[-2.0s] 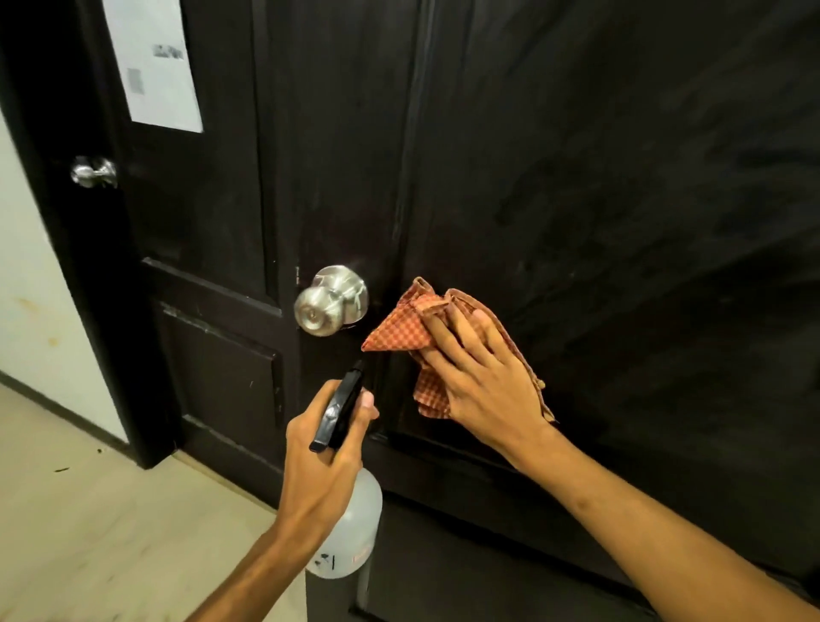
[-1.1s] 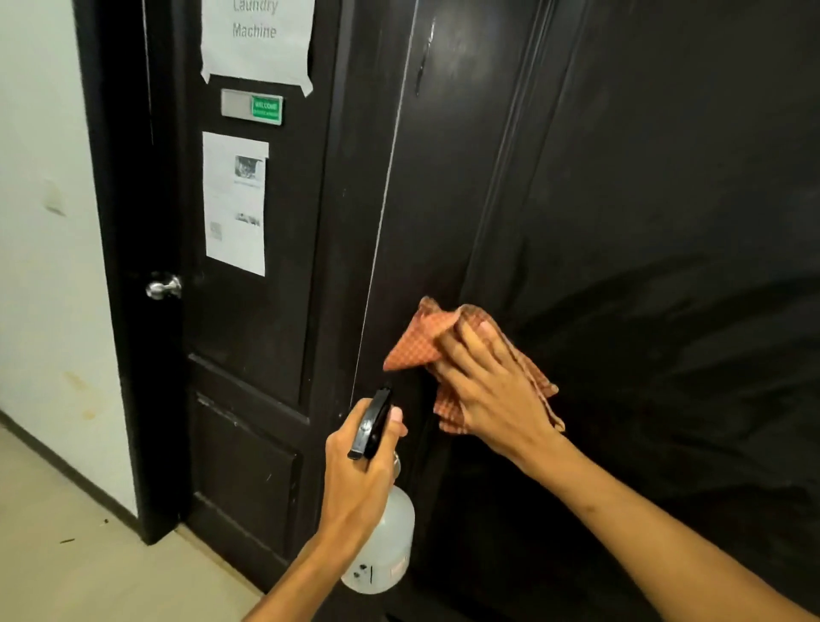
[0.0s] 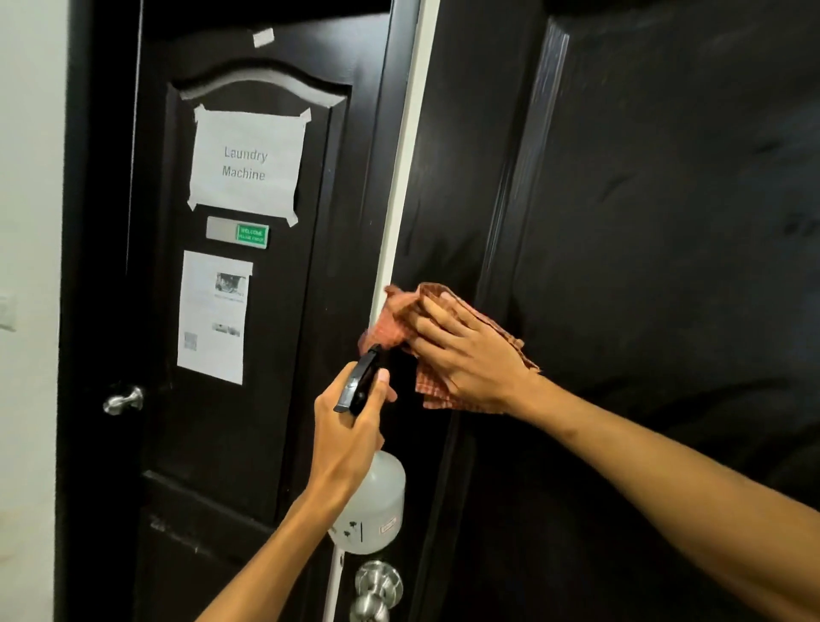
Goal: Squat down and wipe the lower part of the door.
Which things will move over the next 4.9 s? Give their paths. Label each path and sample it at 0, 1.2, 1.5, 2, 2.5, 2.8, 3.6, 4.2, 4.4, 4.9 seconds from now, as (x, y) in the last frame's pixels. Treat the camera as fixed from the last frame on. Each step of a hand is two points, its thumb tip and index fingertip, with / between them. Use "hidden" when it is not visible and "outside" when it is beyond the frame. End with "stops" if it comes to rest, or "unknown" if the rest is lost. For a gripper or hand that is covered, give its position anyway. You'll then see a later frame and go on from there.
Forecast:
translucent spray bottle with black trigger: (368, 469) (506, 315) (542, 275) (658, 262) (743, 300) (797, 373) (604, 454) (502, 511) (535, 515) (668, 571)
orange checkered cloth: (442, 344) (658, 164) (690, 101) outside outside outside (665, 308) (572, 357) (712, 375) (777, 447)
left hand: (385, 371)/(390, 388) (543, 197)/(545, 218) (578, 153)/(573, 179) (731, 124)/(717, 153) outside/(808, 193) outside (630, 342)/(629, 357) (523, 401)/(525, 416) (557, 409)/(557, 425) (680, 460)/(680, 475)
right hand: (426, 366)/(410, 327) (615, 163)/(644, 104) (662, 96)/(692, 36) outside outside outside (649, 317)/(634, 279) (558, 363)/(544, 339) (681, 367)/(703, 326) (734, 445)/(749, 395)

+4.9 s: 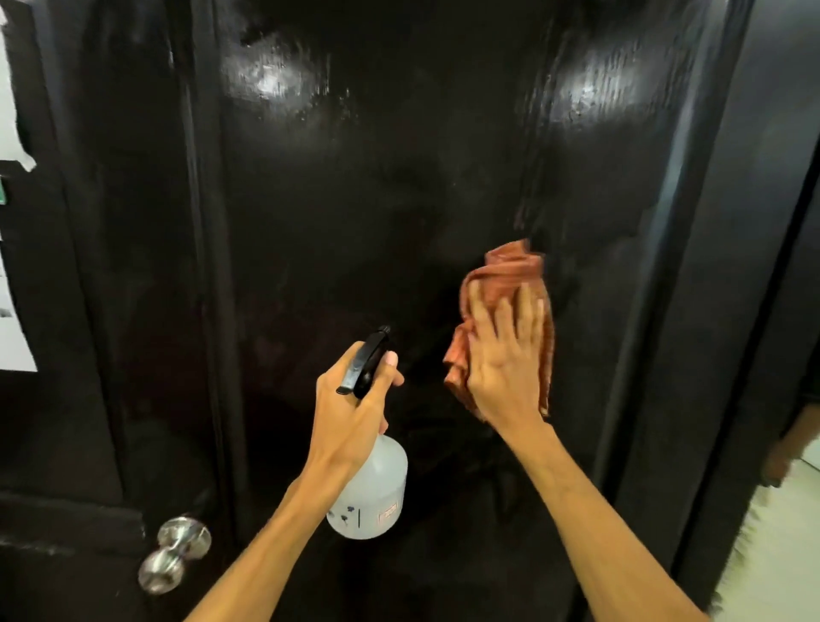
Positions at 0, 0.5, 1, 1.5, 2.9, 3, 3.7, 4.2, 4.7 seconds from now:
translucent spray bottle with black trigger: (369, 459) (458, 481) (393, 517) (182, 538) (449, 539) (461, 544) (440, 566) (325, 573) (249, 589)
orange checkered cloth: (502, 327) (582, 367) (491, 396) (291, 349) (546, 408) (537, 459) (559, 425) (408, 435) (347, 524)
left hand: (388, 355)/(394, 370) (473, 382)/(475, 399) (397, 417)/(402, 432) (201, 436)/(213, 451) (448, 455)/(453, 463) (457, 457)/(461, 466) (434, 472)/(434, 480) (322, 480)/(327, 492) (256, 501)/(264, 512)
right hand: (473, 333)/(480, 284) (560, 363)/(577, 327) (472, 394)/(476, 365) (273, 371)/(263, 338) (526, 407)/(543, 375) (506, 462)/(531, 427) (530, 422)/(551, 392) (384, 451)/(384, 410) (358, 563)/(335, 519)

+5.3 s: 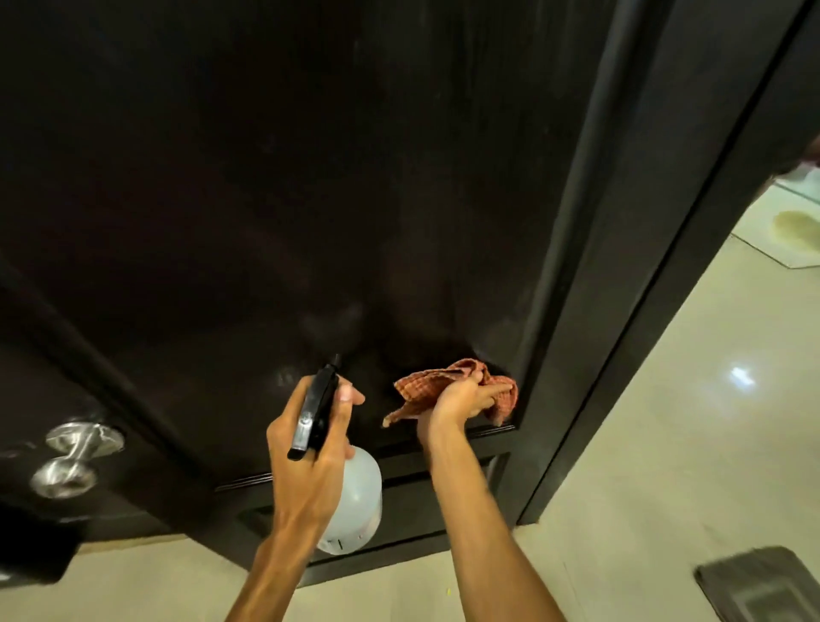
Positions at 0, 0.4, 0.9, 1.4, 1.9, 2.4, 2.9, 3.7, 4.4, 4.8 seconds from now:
translucent spray bottle with black trigger: (341, 475) (379, 473) (395, 468) (285, 515) (210, 517) (266, 506) (444, 479) (570, 347) (627, 202) (578, 131)
orange checkered cloth: (451, 390) (518, 363) (511, 392) (393, 379) (379, 394) (433, 409) (537, 294) (641, 142) (610, 84) outside
left hand: (342, 388)/(352, 391) (376, 387)/(386, 393) (383, 378)/(396, 383) (286, 423)/(297, 430) (220, 429)/(232, 433) (271, 420)/(280, 423) (439, 394)/(452, 400) (580, 229)/(587, 242) outside/(677, 33) outside
right hand: (480, 371)/(510, 383) (495, 377)/(527, 339) (505, 383)/(521, 366) (374, 397)/(386, 366) (377, 404)/(388, 374) (432, 419)/(444, 393) (529, 317)/(559, 283) (639, 152)/(654, 102) (589, 127)/(623, 20) (632, 1)/outside

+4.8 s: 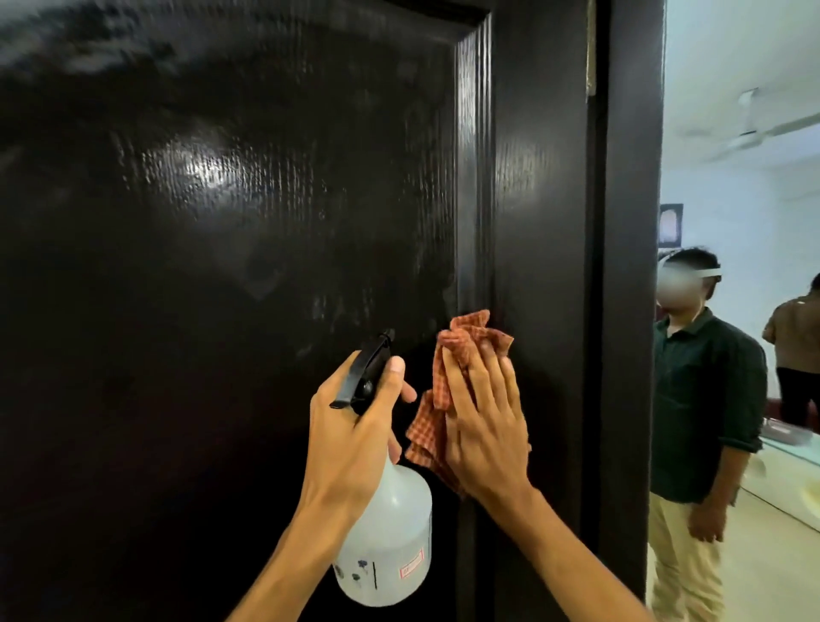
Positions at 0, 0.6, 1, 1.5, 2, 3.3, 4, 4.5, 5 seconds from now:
translucent spray bottle with black trigger: (382, 495) (387, 349) (386, 271) (404, 187) (246, 145) outside outside (99, 12) (288, 22)
orange checkered cloth: (459, 391) (481, 174) (494, 137) (536, 14) (353, 19) outside outside outside outside
left hand: (393, 360)/(405, 385) (409, 212)/(414, 240) (417, 130)/(421, 177) (430, 45)/(432, 84) outside/(271, 36) outside outside outside outside
right hand: (453, 394)/(457, 344) (473, 176)/(472, 120) (499, 132)/(495, 74) (532, 11)/outside (345, 6)/outside outside outside outside outside

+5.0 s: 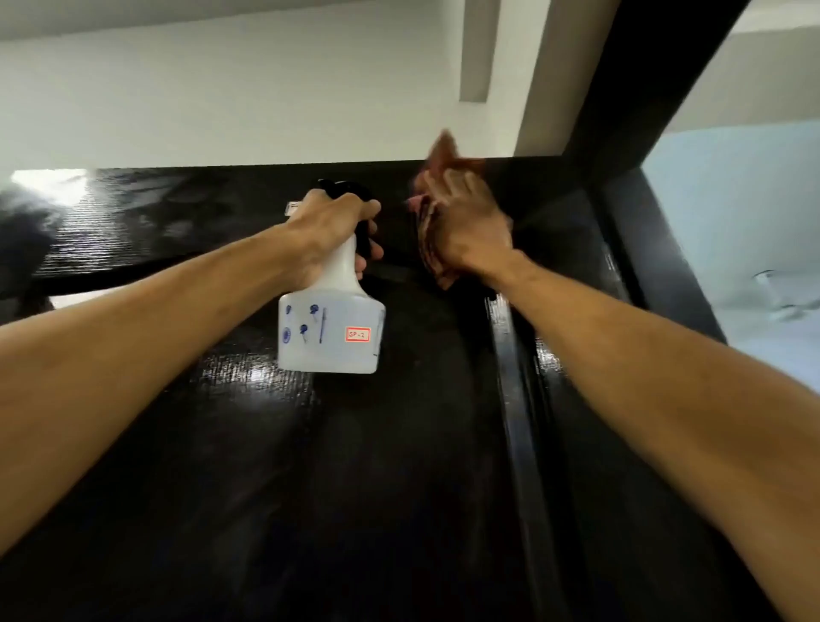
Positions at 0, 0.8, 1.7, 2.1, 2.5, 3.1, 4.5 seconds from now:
translucent spray bottle with black trigger: (333, 298) (377, 475) outside outside outside hidden outside
orange checkered cloth: (446, 208) (514, 339) (214, 378) (28, 405) outside outside outside
left hand: (376, 202)/(375, 228) (427, 328)/(428, 358) outside outside outside outside outside
right hand: (430, 220)/(427, 181) (509, 334)/(502, 285) (165, 389)/(188, 327) outside/(14, 373) outside outside outside

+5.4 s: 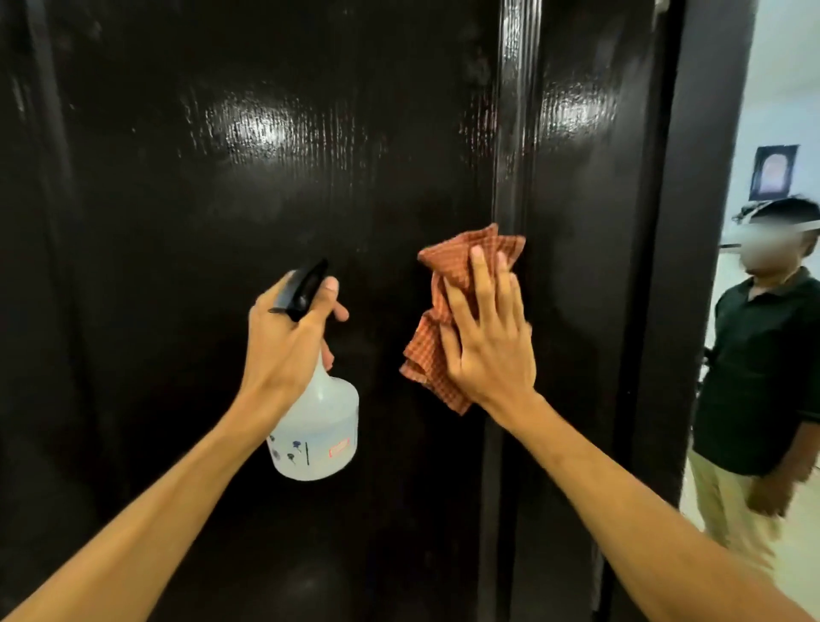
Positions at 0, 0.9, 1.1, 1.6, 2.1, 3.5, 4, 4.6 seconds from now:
translucent spray bottle with black trigger: (313, 395) (385, 495) (372, 503) (282, 606) outside outside outside outside
orange checkered cloth: (461, 310) (497, 428) (471, 295) (441, 439) (196, 491) (131, 519) (193, 578) (306, 616)
left hand: (327, 278)/(333, 293) (404, 389)/(405, 407) (390, 399)/(394, 414) (304, 492)/(305, 510) (88, 581)/(95, 583) outside outside outside
right hand: (446, 317)/(454, 266) (473, 432)/(486, 400) (463, 296)/(462, 255) (421, 441)/(436, 407) (188, 508)/(171, 476) (131, 522)/(137, 500) (211, 568)/(206, 558) (323, 617)/(324, 586)

